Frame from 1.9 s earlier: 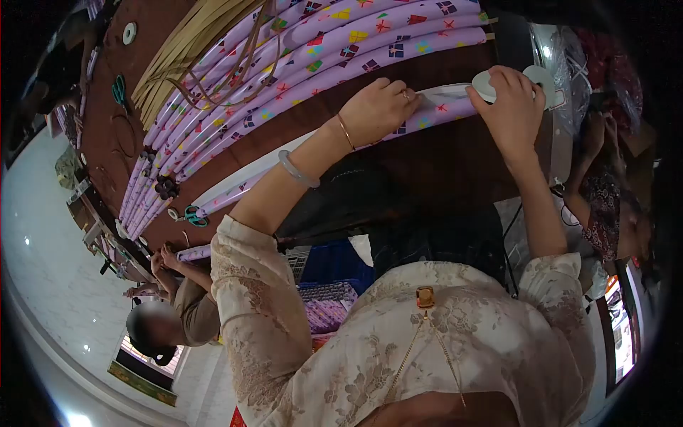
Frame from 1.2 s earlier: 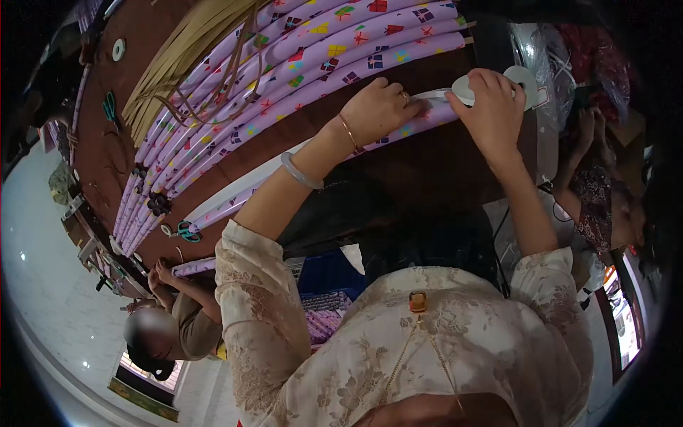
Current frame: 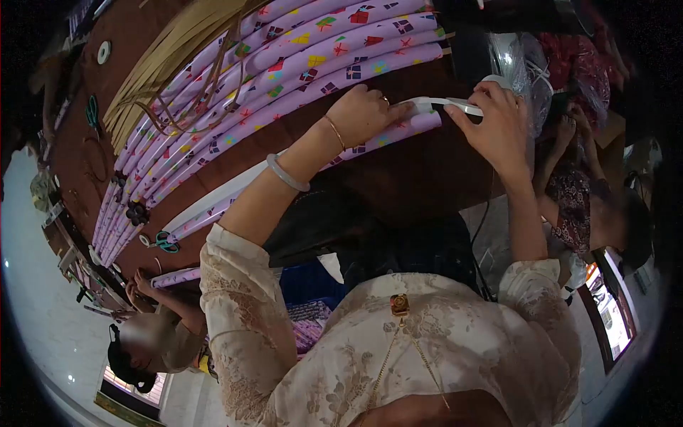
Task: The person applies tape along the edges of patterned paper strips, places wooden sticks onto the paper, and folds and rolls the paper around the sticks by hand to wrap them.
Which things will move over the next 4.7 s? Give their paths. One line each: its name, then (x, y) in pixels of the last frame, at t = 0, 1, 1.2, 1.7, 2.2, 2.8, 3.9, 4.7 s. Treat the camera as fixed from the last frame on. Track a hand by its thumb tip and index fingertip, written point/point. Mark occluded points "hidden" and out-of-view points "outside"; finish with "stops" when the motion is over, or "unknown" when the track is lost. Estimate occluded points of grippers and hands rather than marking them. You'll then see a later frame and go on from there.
white tape roll: (465, 107) (457, 107) (457, 108) (459, 107) (455, 131) stops
teal-handled scissors: (164, 242) (164, 242) (164, 242) (164, 242) (164, 242) (164, 242) (187, 250) (435, 167)
left hand: (384, 114)/(410, 103) (401, 112)/(420, 102) (402, 113)/(417, 102) (440, 139)/(444, 111) (414, 154)/(409, 131) (195, 191)/(187, 188) (198, 258)/(178, 247) (437, 191)/(457, 171)
right hand: (453, 110)/(474, 102) (449, 109)/(466, 103) (449, 111)/(466, 103) (458, 109)/(465, 95) (453, 113)/(463, 93) (453, 111)/(457, 96) (419, 208)/(414, 199) (457, 200)/(438, 182)

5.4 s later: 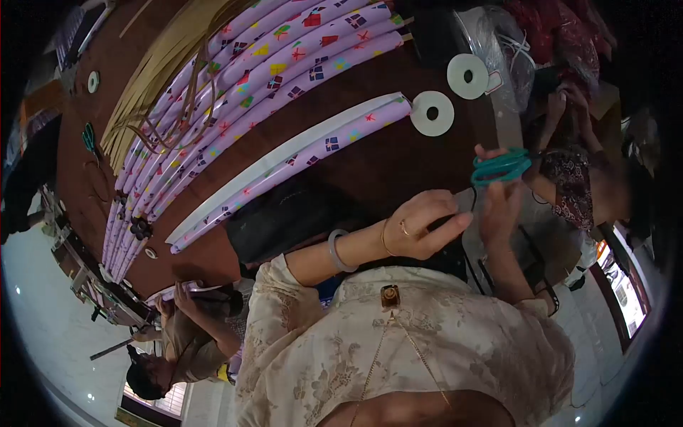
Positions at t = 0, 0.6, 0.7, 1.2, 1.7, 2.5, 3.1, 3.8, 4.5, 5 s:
white tape roll: (432, 113) (435, 110) (441, 105) (429, 81) (430, 75) (413, 70) (411, 69) (414, 66) (416, 66) (431, 69)
teal-handled scissors: (504, 167) (495, 158) (498, 155) (457, 150) (447, 135) (442, 125) (440, 119) (437, 117) (438, 119) (453, 128)
left hand: (466, 213)/(480, 205) (441, 131)/(447, 114) (446, 130)/(453, 109) (405, 92)/(430, 73) (409, 78)/(426, 71) (386, 78)/(400, 67) (383, 78)/(396, 65) (387, 74)/(400, 62) (391, 76)/(401, 59) (399, 89)/(416, 70)
right hand: (487, 182)/(500, 150) (509, 168)/(482, 149) (497, 168)/(483, 149) (454, 171)/(473, 145) (451, 147)/(458, 126) (448, 134)/(452, 113) (446, 128)/(451, 107) (442, 127)/(447, 105) (440, 127)/(443, 107) (455, 140)/(463, 118)

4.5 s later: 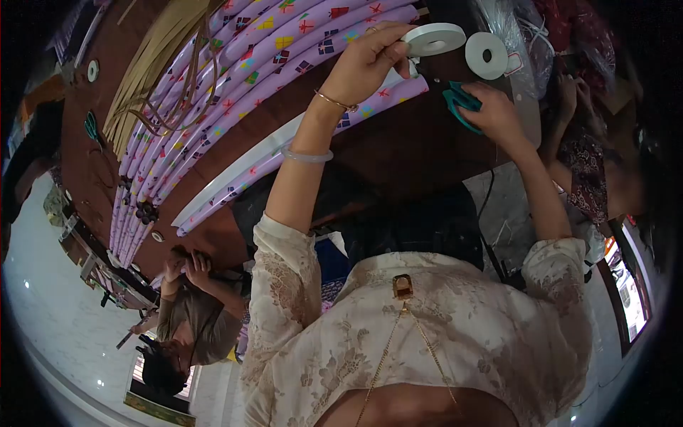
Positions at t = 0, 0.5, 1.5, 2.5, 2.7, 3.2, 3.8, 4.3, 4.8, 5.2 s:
purple patterned paper sheet, partly rolled: (282, 145) (282, 145) (282, 145) (277, 148) (275, 149) (277, 146) (270, 152) (267, 155) (257, 163) (249, 164)
white tape roll: (434, 41) (452, 43) (462, 130) stops
teal-handled scissors: (456, 98) (472, 108) (503, 115) (512, 124) stops
left hand: (408, 49)/(418, 32) (418, 62)/(437, 43) (336, 159)/(332, 147) (285, 124)/(266, 146) (303, 121)/(269, 142) (303, 120)/(267, 138) (300, 118)/(266, 137) (299, 116)/(266, 132) (302, 113)/(269, 133) (259, 142)/(242, 139)
right hand: (458, 106)/(461, 86) (474, 121)/(482, 98) (497, 121)/(500, 108) (328, 97)/(333, 94) (322, 108)/(333, 99) (318, 106)/(331, 99) (349, 91)/(363, 84) (414, 48)/(431, 50) (340, 136)/(328, 115) (340, 133)/(328, 118)

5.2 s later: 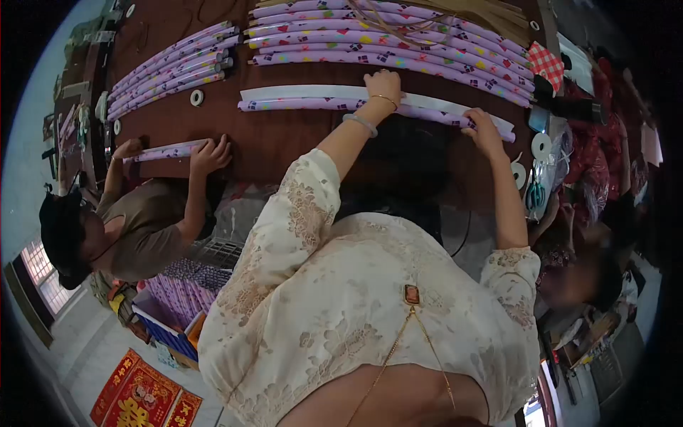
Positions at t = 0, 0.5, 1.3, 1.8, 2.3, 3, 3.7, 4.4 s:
purple patterned paper sheet, partly rolled: (379, 102) (363, 100) (385, 102) (378, 101) (368, 100) (344, 98) (351, 103) (342, 101)
left hand: (403, 96)/(391, 84) (299, 89)/(288, 83) (257, 97)/(243, 99) (257, 97)/(242, 95) (260, 97)/(236, 95) (257, 95)/(250, 94) (256, 97)/(250, 95) (258, 101)/(247, 101)
right hand: (464, 130)/(467, 117) (466, 131)/(466, 117) (403, 95)/(403, 95) (495, 115)/(494, 116) (447, 126)/(447, 111) (452, 116)/(451, 104) (262, 93)/(264, 90) (257, 94)/(263, 91)

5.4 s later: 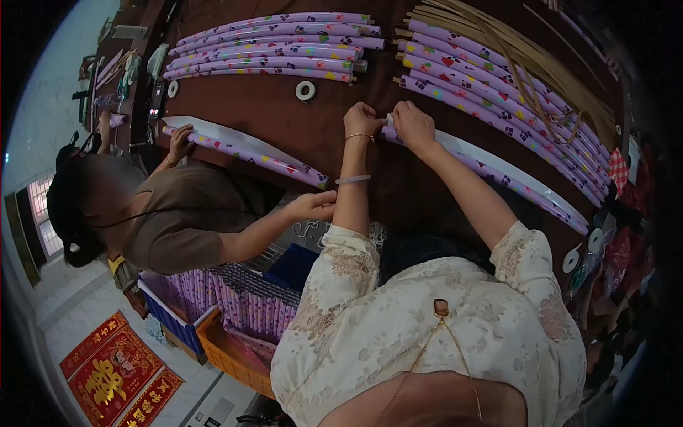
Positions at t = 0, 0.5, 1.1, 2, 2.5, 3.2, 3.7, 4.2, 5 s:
purple patterned paper sheet, partly rolled: (491, 167) (491, 166) (493, 168) (492, 167) (491, 168) (492, 169) (493, 168) (495, 165) (511, 171)
white tape backing strip: hidden hidden hidden hidden hidden hidden (420, 122) (549, 191) (554, 214)
left hand: (385, 122)/(370, 117) (385, 122)/(370, 116) (386, 123)/(370, 117) (382, 121)/(369, 116) (383, 122)/(370, 117) (382, 122)/(369, 116) (384, 122)/(369, 117) (381, 118)/(367, 113) (471, 156)/(476, 143)
right hand: (394, 115)/(400, 113) (389, 116)/(395, 113) (392, 113)/(395, 112) (389, 116)/(396, 112) (391, 116)/(396, 113) (389, 116)/(394, 114) (432, 120)/(436, 120) (606, 243)/(605, 243) (595, 247)/(590, 244)

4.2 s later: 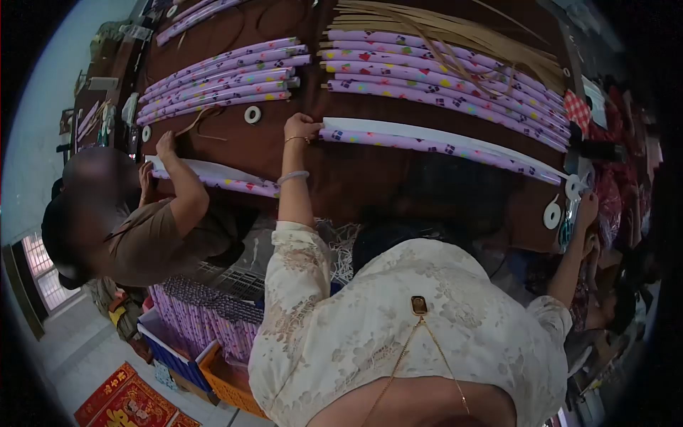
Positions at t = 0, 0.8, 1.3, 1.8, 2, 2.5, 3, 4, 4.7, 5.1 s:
purple patterned paper sheet, partly rolled: (443, 143) (463, 145) (470, 146) (475, 149) (476, 149) (476, 152) (469, 149) (457, 145) (447, 143) (463, 151)
white tape backing strip: (512, 157) (522, 176) (526, 176) (547, 181) (615, 199) (580, 190) (583, 193) hidden hidden hidden
thin tan wooden strip: hidden hidden hidden hidden hidden hidden hidden (470, 72) (462, 48) (494, 13)
left hand: (323, 126)/(311, 125) (414, 139)/(416, 126) (412, 140)/(412, 134) (416, 141)/(412, 136) (416, 141)/(411, 136) (413, 146)/(414, 138) (406, 141)/(410, 134) (414, 146)/(416, 137) (437, 131)/(440, 120) (480, 88)/(485, 72)
right hand: (587, 188)/(587, 189) (576, 195)/(570, 194) (521, 164)/(527, 157) (562, 158)/(559, 153) (644, 232)/(642, 222) (568, 201)/(569, 200) (576, 199)/(573, 201) (498, 104)/(504, 97) (503, 75)/(500, 68) (560, 30)/(557, 21)

